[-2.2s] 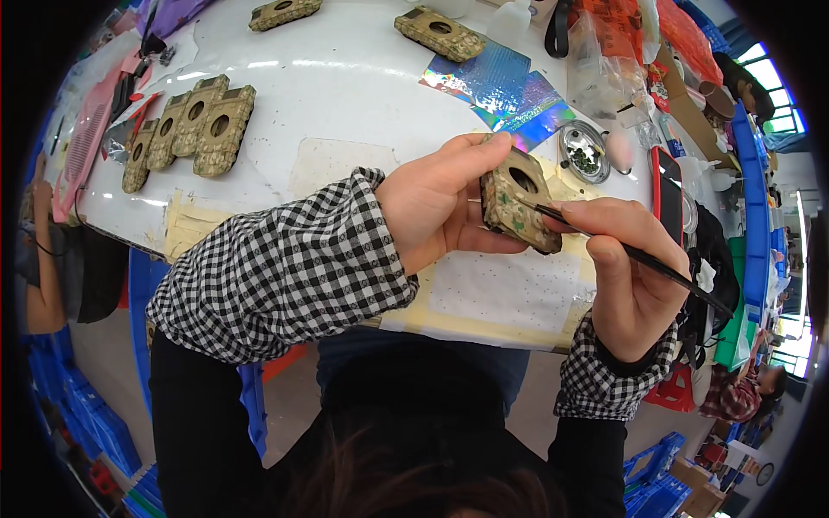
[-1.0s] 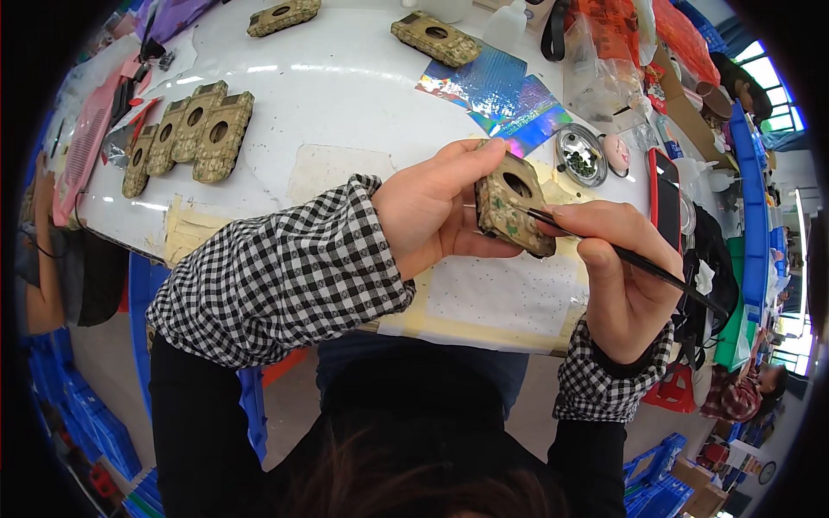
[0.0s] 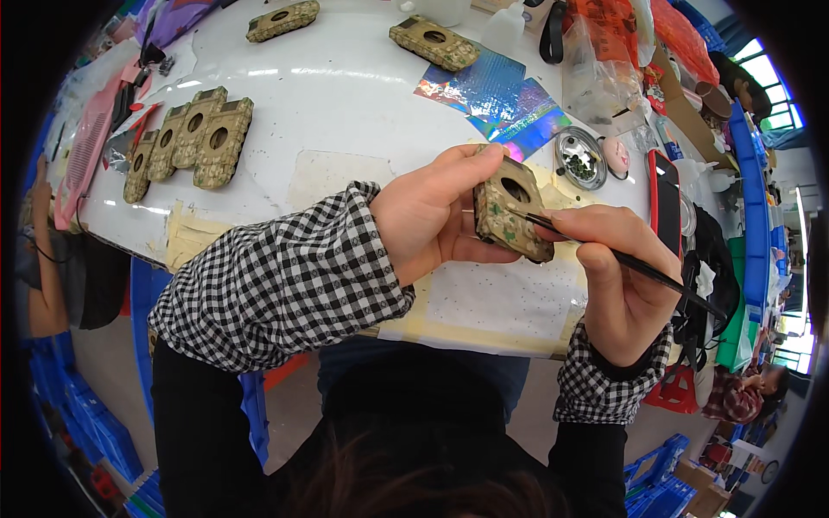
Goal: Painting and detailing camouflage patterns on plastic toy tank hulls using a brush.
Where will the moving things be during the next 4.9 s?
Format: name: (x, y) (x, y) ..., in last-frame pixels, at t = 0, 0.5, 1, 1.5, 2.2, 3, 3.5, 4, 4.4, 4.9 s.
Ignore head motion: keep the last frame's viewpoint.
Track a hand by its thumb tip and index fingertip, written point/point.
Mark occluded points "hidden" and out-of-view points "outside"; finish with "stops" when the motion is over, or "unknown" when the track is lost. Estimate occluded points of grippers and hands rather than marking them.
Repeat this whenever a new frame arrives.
black tweezers: (626, 260) (626, 260) (625, 261) (625, 261) (649, 251) (654, 290) (624, 265) (625, 265) (645, 268) (642, 296)
thin applicator stick: hidden hidden hidden hidden hidden (596, 240) (561, 222) (562, 222) (603, 212) hidden
right hand: (563, 247)/(567, 217) (563, 249)/(564, 219) (564, 249)/(565, 218) (564, 247)/(566, 220) (619, 237)/(627, 225) (603, 248)/(627, 232) (583, 223)/(589, 215) (587, 221)/(591, 214) (630, 215)/(635, 214) (641, 277)/(652, 228)

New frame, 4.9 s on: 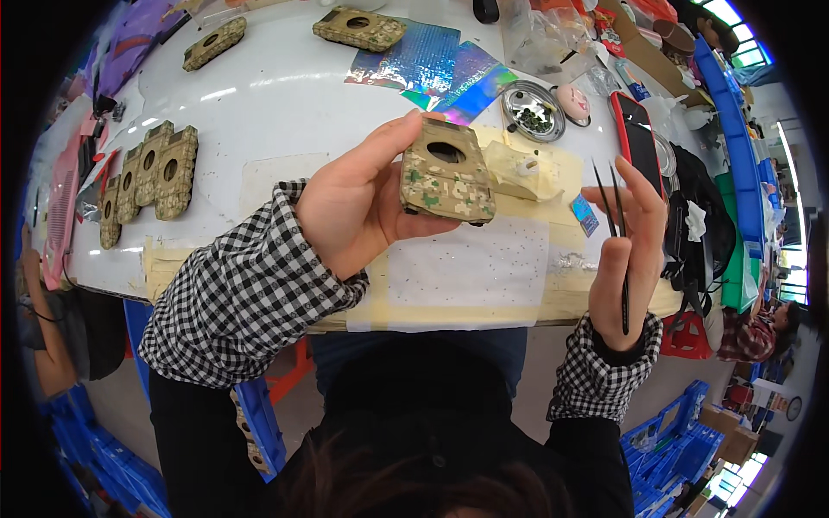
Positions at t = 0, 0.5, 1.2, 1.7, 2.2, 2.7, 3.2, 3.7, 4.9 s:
black tweezers: (619, 243) (595, 262) (590, 263) (587, 264) (623, 252) (600, 196) (593, 201) stops
right hand: (613, 222)/(618, 167) (563, 262)/(562, 255) unknown

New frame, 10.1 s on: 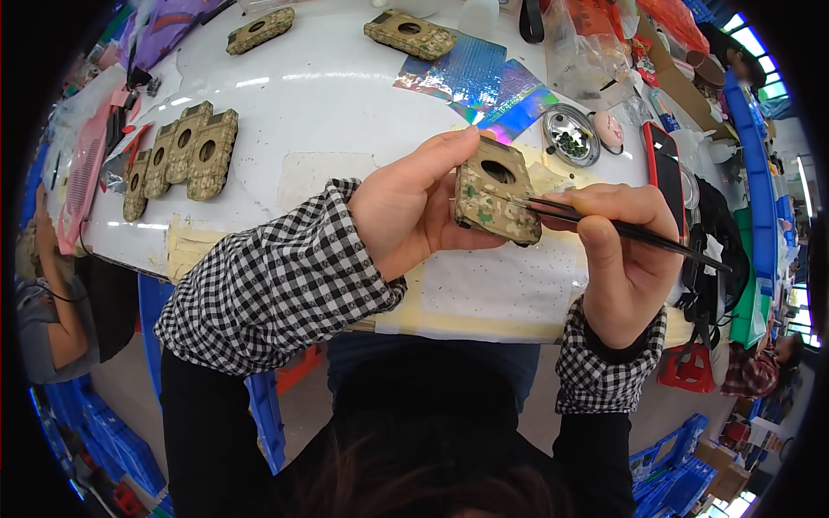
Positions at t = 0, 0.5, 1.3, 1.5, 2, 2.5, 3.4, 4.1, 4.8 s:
camouflage toy tank hull: (496, 190) (491, 183) (456, 157) (462, 167) (480, 179) (486, 183) (488, 183) (480, 179) (474, 176)
black tweezers: (628, 229) (671, 248) (603, 232) (621, 242) (625, 231) (618, 226) (617, 227) (635, 232) (648, 247)
thin applicator stick: hidden hidden hidden (579, 190) (554, 192) (550, 190) (549, 190) (587, 185) (602, 191)
left hand: (464, 124)/(506, 151) (459, 126)/(500, 147) (436, 107)/(483, 134) (441, 115)/(490, 147) (458, 119)/(505, 154) (464, 117)/(508, 154) (464, 119)/(506, 155) (457, 122)/(495, 156) (449, 122)/(485, 156)
right hand: (573, 225)/(580, 202) (646, 208)/(647, 198) (574, 198)/(588, 183) (590, 197)/(606, 186) (581, 186)/(584, 178) (584, 184)/(578, 179) (581, 184)/(575, 179) (611, 182)/(622, 181) (623, 195)/(636, 193)

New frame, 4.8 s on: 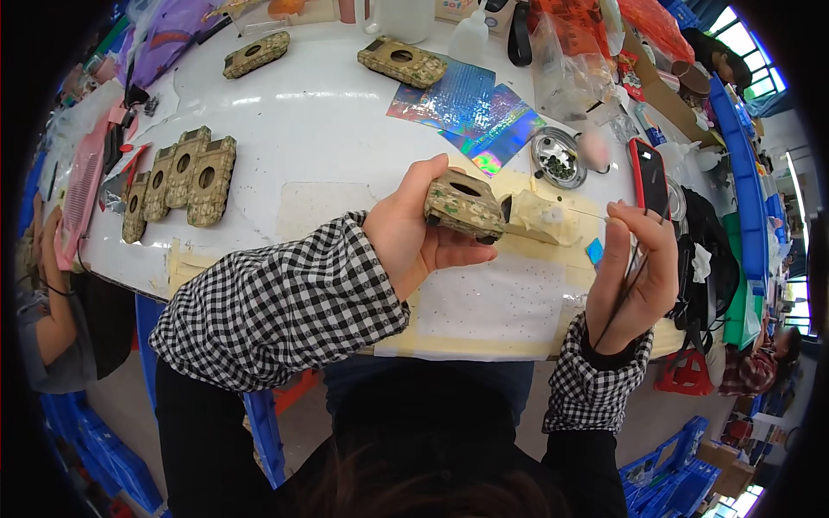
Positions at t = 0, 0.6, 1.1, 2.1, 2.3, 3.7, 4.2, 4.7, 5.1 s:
camouflage toy tank hull: (465, 203) (466, 208) (470, 215) (471, 220) (473, 219) (453, 213) stops
black tweezers: (632, 265) (600, 253) (610, 265) (595, 256) (610, 258) (595, 299) stops
thin applicator stick: (587, 214) (560, 211) (541, 229) (528, 222) (544, 218) hidden hidden hidden hidden
left hand: (441, 152)/(475, 182) (444, 154)/(479, 184) (454, 157)/(486, 190) (457, 159)/(489, 197) (459, 159)/(490, 196) (439, 155)/(477, 184) stops
right hand: (607, 217)/(620, 214) (580, 210)/(594, 209) (568, 228)/(573, 217) (564, 214)/(558, 210) (580, 211)/(572, 204) (572, 287)/(566, 276) (565, 284)/(561, 275) stops

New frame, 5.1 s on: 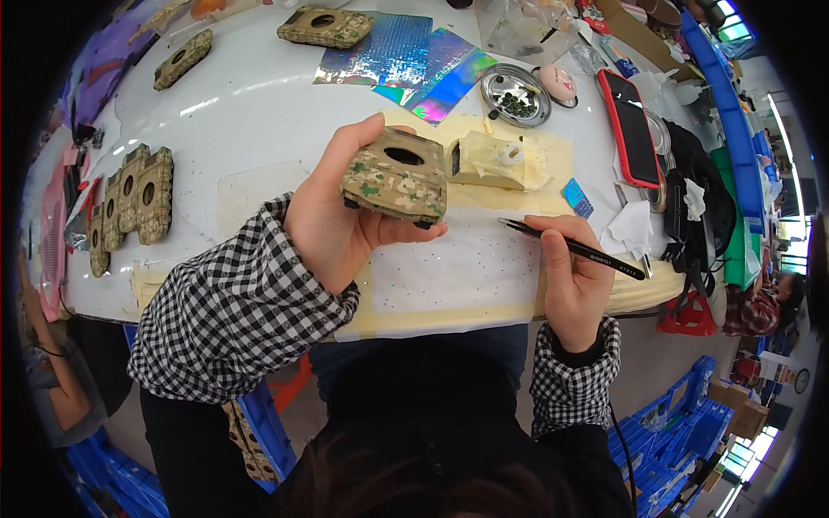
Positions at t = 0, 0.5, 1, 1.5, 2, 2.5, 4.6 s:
camouflage toy tank hull: (396, 175) (398, 174) (398, 176) (411, 180) (420, 181) stops
black tweezers: (573, 246) (575, 246) (574, 246) (603, 252) (592, 250) (586, 247) (577, 236)
left hand: (366, 114)/(421, 137) (367, 113)/(422, 137) (366, 113)/(421, 137) (378, 110)/(427, 142) (386, 100)/(438, 138) (384, 100)/(438, 140) (382, 104)/(431, 141)
right hand: (543, 232)/(536, 223) (545, 232)/(536, 224) (545, 231)/(536, 222) (565, 231)/(558, 214) (511, 240)/(510, 202) (494, 236)/(496, 196) (490, 230)/(494, 189)

